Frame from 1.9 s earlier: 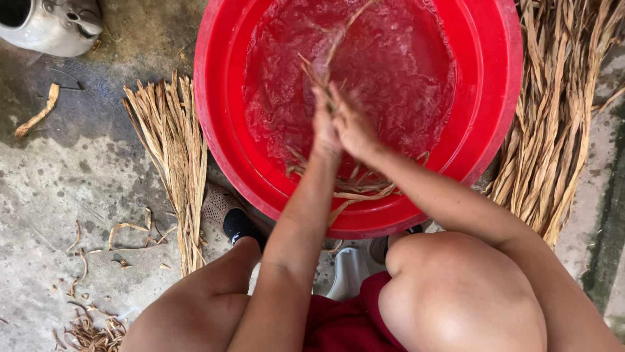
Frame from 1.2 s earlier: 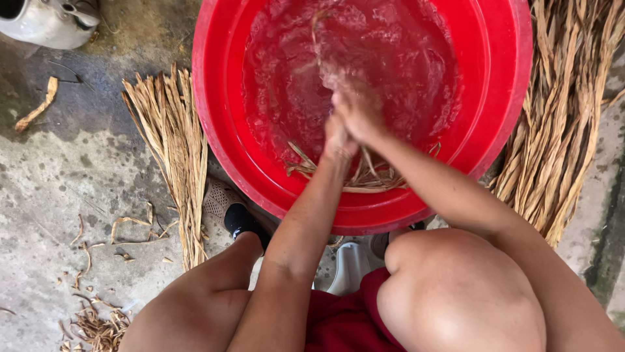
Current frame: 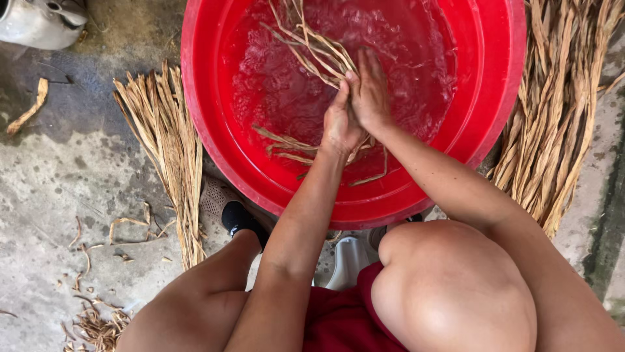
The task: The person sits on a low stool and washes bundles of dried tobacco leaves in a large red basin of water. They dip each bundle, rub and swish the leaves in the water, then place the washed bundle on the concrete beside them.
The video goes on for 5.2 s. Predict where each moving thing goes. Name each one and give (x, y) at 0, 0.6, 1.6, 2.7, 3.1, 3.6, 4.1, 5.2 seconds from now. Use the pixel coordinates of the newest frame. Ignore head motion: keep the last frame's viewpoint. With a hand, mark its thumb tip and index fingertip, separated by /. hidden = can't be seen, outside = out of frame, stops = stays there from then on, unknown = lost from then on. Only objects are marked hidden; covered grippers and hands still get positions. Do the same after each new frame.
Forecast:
bundle of dried tobacco leaves: (344, 83) (356, 97) (351, 84) (348, 75) (342, 77) (361, 92) stops
left hand: (337, 84)/(353, 79) (322, 69)/(325, 77) (330, 66)/(337, 61) (334, 91)/(356, 84) (323, 81)/(347, 78) (380, 125)/(376, 124) (370, 123)/(368, 123) (374, 130)/(370, 126)
right hand: (346, 72)/(352, 46) (405, 32)/(401, 33) (367, 54)/(366, 50) (354, 69)/(350, 72) (349, 71)/(342, 76) (387, 127)/(392, 122) (386, 128)/(388, 114) (378, 121)/(389, 96)

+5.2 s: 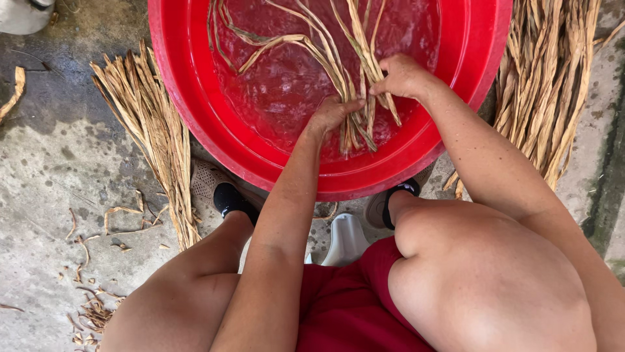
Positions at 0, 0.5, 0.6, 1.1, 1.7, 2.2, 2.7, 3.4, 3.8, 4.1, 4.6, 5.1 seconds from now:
bundle of dried tobacco leaves: (346, 64) (349, 66) (350, 65) (350, 66) (352, 64) (347, 68) (353, 65) (350, 69) (350, 67) (353, 70) (343, 57) (333, 45)
left hand: (364, 103)/(362, 100) (364, 113)/(363, 107) (362, 106)/(365, 101) (370, 133)/(370, 128) (363, 102)/(364, 92) (364, 99)/(363, 97) (366, 112)/(367, 99) (376, 127)/(378, 123) (362, 99)/(366, 101) (367, 122)/(368, 120) (375, 106)/(375, 98) (380, 115)/(380, 133)
right hand: (368, 94)/(379, 67) (370, 101)/(383, 86) (368, 107)/(382, 90) (375, 119)/(375, 109) (365, 105)/(376, 96) (372, 119)/(379, 110) (369, 107)/(384, 75) (381, 122)/(380, 95) (368, 112)/(378, 94) (377, 116)/(381, 104) (366, 95)/(359, 99) (350, 77)/(353, 76)

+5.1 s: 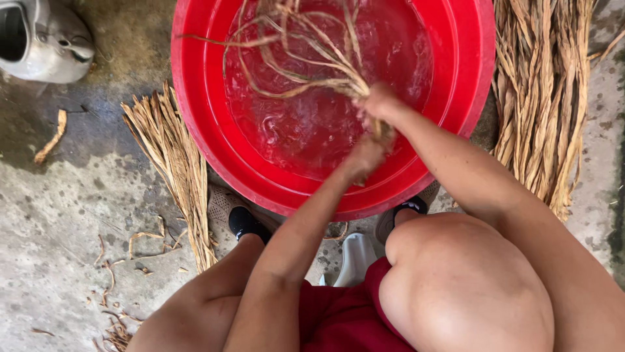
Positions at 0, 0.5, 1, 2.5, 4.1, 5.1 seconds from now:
bundle of dried tobacco leaves: (337, 73) (353, 55) (322, 43) (317, 48) (558, 92) hidden
left hand: (385, 136)/(387, 152) (334, 127)/(334, 135) (309, 94)/(327, 97) (241, 93)/(251, 107) outside unknown
right hand: (355, 102)/(358, 100) (362, 23)/(373, 12) (315, 114)/(324, 96) (398, 79)/(398, 67) (543, 178)/(539, 176) (541, 148)/(592, 123)

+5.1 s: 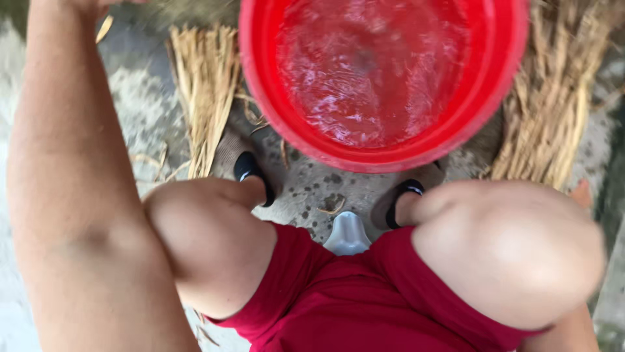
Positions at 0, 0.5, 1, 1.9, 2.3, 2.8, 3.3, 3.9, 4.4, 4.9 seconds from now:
bundle of dried tobacco leaves: hidden hidden (225, 133) (172, 95) (90, 68) (266, 2) (363, 19) (338, 23) (317, 35) (324, 30)

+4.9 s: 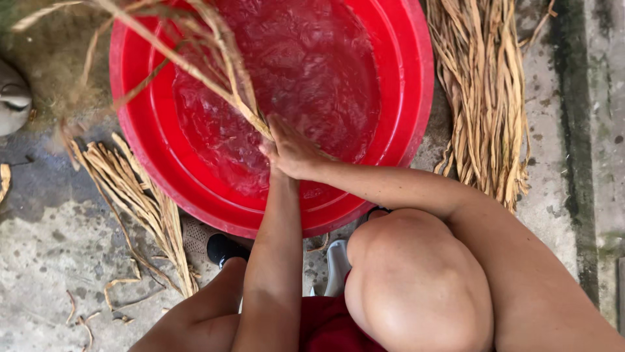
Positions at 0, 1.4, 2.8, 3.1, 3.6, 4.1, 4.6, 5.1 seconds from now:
bundle of dried tobacco leaves: (229, 73) (274, 77) (276, 81) (261, 85) (300, 66) (266, 107) (260, 99) (272, 100)
left hand: (292, 129)/(285, 128) (290, 111)/(310, 102) (302, 110)/(325, 101) (292, 113)/(300, 97) (338, 122)/(346, 131) (272, 125)/(277, 94) (283, 110)/(301, 95) (281, 103)/(293, 94)
right hand: (265, 132)/(269, 113) (295, 99)/(294, 96) (306, 102)/(312, 84) (282, 126)/(274, 106) (315, 70)/(337, 50) (276, 122)/(278, 103) (281, 114)/(283, 99) (290, 117)/(285, 114)

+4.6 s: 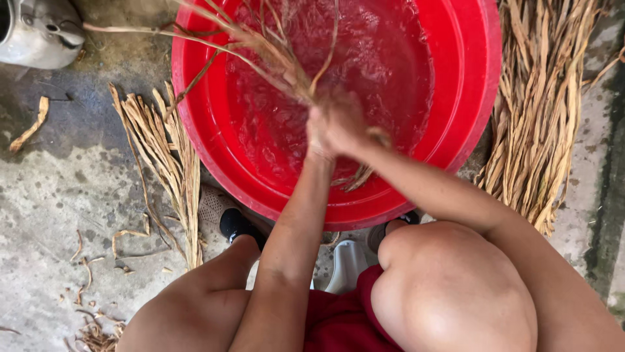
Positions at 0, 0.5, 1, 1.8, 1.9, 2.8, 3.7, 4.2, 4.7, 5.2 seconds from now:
bundle of dried tobacco leaves: (301, 86) (312, 89) (346, 85) (329, 90) (313, 108) (348, 106) (364, 158) (357, 164) (379, 136) (322, 128)
left hand: (321, 101)/(341, 90) (321, 94)/(334, 87) (394, 143)/(382, 127) (316, 91)/(339, 79) (300, 92)/(324, 79) (359, 98)/(356, 91) (327, 91)/(352, 84) (331, 99)/(352, 92) (332, 67)/(349, 69) (300, 101)/(320, 83)
right hand: (319, 105)/(323, 90) (326, 110)/(322, 105) (342, 88)/(352, 80) (333, 100)/(325, 76) (321, 114)/(308, 89) (363, 64)/(366, 68) (339, 70)/(346, 45) (343, 87)/(339, 66) (351, 54)/(349, 44) (314, 108)/(322, 98)

